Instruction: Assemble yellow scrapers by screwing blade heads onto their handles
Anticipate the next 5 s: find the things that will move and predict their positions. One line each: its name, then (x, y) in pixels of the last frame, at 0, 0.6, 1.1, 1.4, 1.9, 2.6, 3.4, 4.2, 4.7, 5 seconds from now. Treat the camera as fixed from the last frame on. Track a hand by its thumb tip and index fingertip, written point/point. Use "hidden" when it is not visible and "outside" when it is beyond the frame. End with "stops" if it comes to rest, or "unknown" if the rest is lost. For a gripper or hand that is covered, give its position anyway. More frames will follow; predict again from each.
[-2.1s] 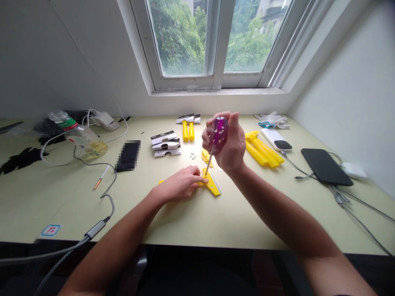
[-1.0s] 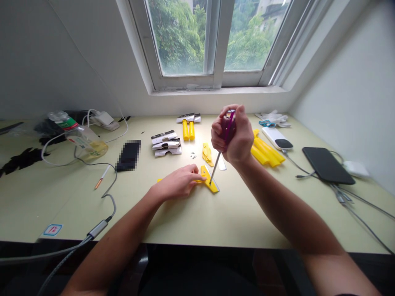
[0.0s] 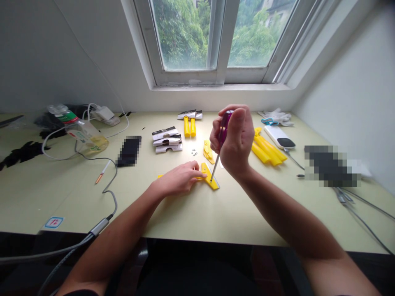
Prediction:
purple-handled screwdriver: (221, 141) (229, 148) (217, 145) (212, 143) (216, 143) (218, 144) (222, 143) (219, 143) (219, 146) (219, 142)
right hand: (238, 107)/(220, 114) (241, 98)/(231, 113) (228, 106)/(221, 113) (226, 104)/(214, 112) (232, 105)/(214, 107) (227, 110)/(220, 109) (238, 105)/(223, 109) (242, 106)/(217, 107) (229, 116)/(206, 113) (242, 100)/(213, 104)

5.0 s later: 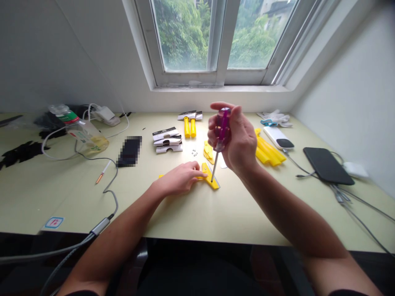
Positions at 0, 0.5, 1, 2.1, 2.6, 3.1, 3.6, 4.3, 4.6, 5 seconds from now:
purple-handled screwdriver: (220, 141) (220, 153) (214, 173) (216, 156) (213, 154) (208, 158) (231, 147) (212, 148) stops
yellow scraper handle: (204, 174) (197, 167) (185, 163) (197, 162) (197, 162) (196, 163) (197, 164) (201, 166) stops
yellow scraper clamp plate: (210, 177) (209, 174) (206, 179) (201, 182) stops
steel scraper blade: (216, 180) (214, 175) (214, 182) hidden hidden hidden (217, 158) stops
left hand: (198, 179)/(209, 177) (190, 170)/(201, 167) (181, 164)/(191, 161) (190, 167)/(201, 162) (192, 165)/(202, 161) (190, 167)/(201, 163) (191, 169)/(201, 166) (194, 171)/(205, 167) stops
right hand: (243, 101)/(214, 105) (217, 165)/(218, 157) (220, 193)/(212, 178) (210, 168)/(212, 160) (206, 166)/(204, 163) (204, 165)/(208, 166) (228, 156)/(234, 155) (205, 160)/(204, 154) (203, 162)/(200, 156) (203, 160)/(202, 159)

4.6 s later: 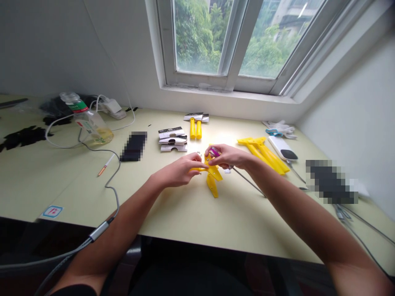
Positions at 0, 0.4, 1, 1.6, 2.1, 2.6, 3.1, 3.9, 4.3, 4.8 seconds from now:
purple-handled screwdriver: (217, 154) (217, 154) (218, 155) (217, 159) (240, 153) (244, 153) (227, 171) (246, 153) (237, 148) (300, 123)
yellow scraper handle: (207, 169) (208, 169) (208, 170) (209, 173) (205, 168) (196, 156) (184, 148) (192, 151) (205, 160) (268, 150)
left hand: (200, 172)/(211, 170) (200, 173)/(212, 170) (200, 174)/(212, 170) (201, 177)/(212, 175) (199, 172)/(209, 169) (193, 161)/(200, 157) (180, 152)/(187, 149) (190, 158)/(194, 155) (210, 166)/(209, 162) (217, 198)/(219, 167)
right hand: (210, 166)/(206, 159) (209, 164)/(209, 162) (212, 166)/(210, 163) (213, 167)/(219, 168) (239, 163)/(244, 162) (240, 161)/(244, 161) (201, 173)/(204, 177) (241, 158)/(247, 163) (224, 159)/(225, 157) (283, 131)/(284, 135)

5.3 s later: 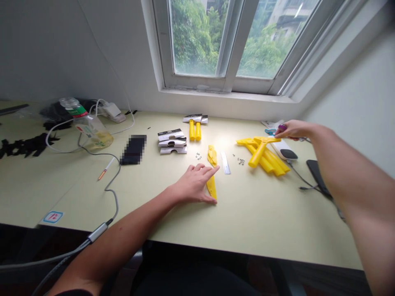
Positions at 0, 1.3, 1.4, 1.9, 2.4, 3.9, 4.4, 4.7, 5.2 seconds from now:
purple-handled screwdriver: (283, 129) (273, 143) (282, 147) (288, 160) (292, 159) (267, 188) stops
yellow scraper handle: (259, 150) (271, 136) (272, 138) (274, 151) stops
yellow scraper clamp plate: (212, 187) (214, 156) stops
yellow scraper with blade: (198, 129) (198, 129) (198, 129) (198, 129) (198, 129) (198, 129) (197, 124) (197, 124) (200, 150)
black and white cardboard sleeve: (200, 119) (200, 119) (200, 119) (200, 119) (200, 119) (200, 119) (199, 119) (198, 119) (193, 127)
left hand: (217, 205)/(222, 169) (218, 165)/(219, 145) (216, 163)/(218, 149) (204, 183)/(214, 178) (203, 203)/(216, 187) unknown
right hand: (275, 136)/(276, 138) (267, 151)/(262, 150) (272, 155)/(266, 153) (280, 166)/(273, 157) (282, 161)/(277, 153) (218, 172)/(214, 171) (187, 132)/(193, 133) (188, 128)/(194, 131) (204, 161)/(212, 162)

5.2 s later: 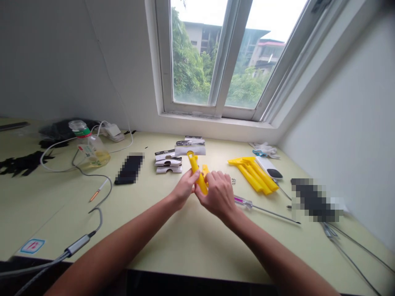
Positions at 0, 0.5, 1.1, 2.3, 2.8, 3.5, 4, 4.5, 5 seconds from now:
purple-handled screwdriver: (254, 206) (254, 206) (254, 206) (254, 206) (254, 206) (254, 206) (254, 206) (248, 204) (269, 169)
yellow scraper with blade: (196, 169) (194, 185) (196, 188) (208, 168) (223, 162) (233, 176) (209, 212) (204, 233) (192, 202)
black and white cardboard sleeve: (190, 148) (206, 163) (207, 166) (209, 181) (216, 207) (171, 154) stops
left hand: (202, 167)/(205, 166) (196, 190)/(203, 186) (199, 189)/(201, 179) (194, 173)/(195, 177) (204, 195)/(207, 196) (167, 148)/(169, 147) (206, 182)/(216, 183) (211, 208)/(209, 201) (203, 196)/(211, 199)
right hand: (199, 180)/(207, 180) (226, 173)/(224, 171) (212, 171)/(211, 170) (218, 155)/(219, 158) (246, 143)/(246, 146) (229, 151)/(229, 153) (229, 156)/(226, 155) (241, 204)/(238, 194) (271, 168)/(256, 153)

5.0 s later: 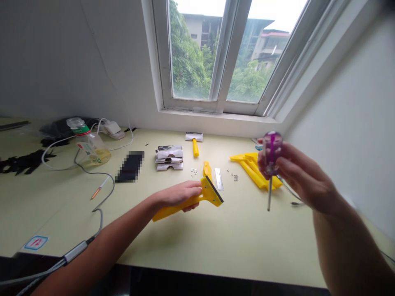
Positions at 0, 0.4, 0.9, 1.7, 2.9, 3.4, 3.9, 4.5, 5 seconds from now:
purple-handled screwdriver: (272, 164) (250, 151) (228, 158) (227, 162) (226, 159) (223, 161) (227, 159) stops
yellow scraper with blade: (191, 200) (200, 195) stops
right hand: (273, 163)/(257, 149) (240, 138)/(245, 148) (222, 147)/(227, 152) (220, 156)/(225, 163) (225, 146)/(228, 136) (229, 146)/(223, 137) (231, 145)/(227, 136) (238, 139)/(230, 135) (234, 143)/(231, 136)

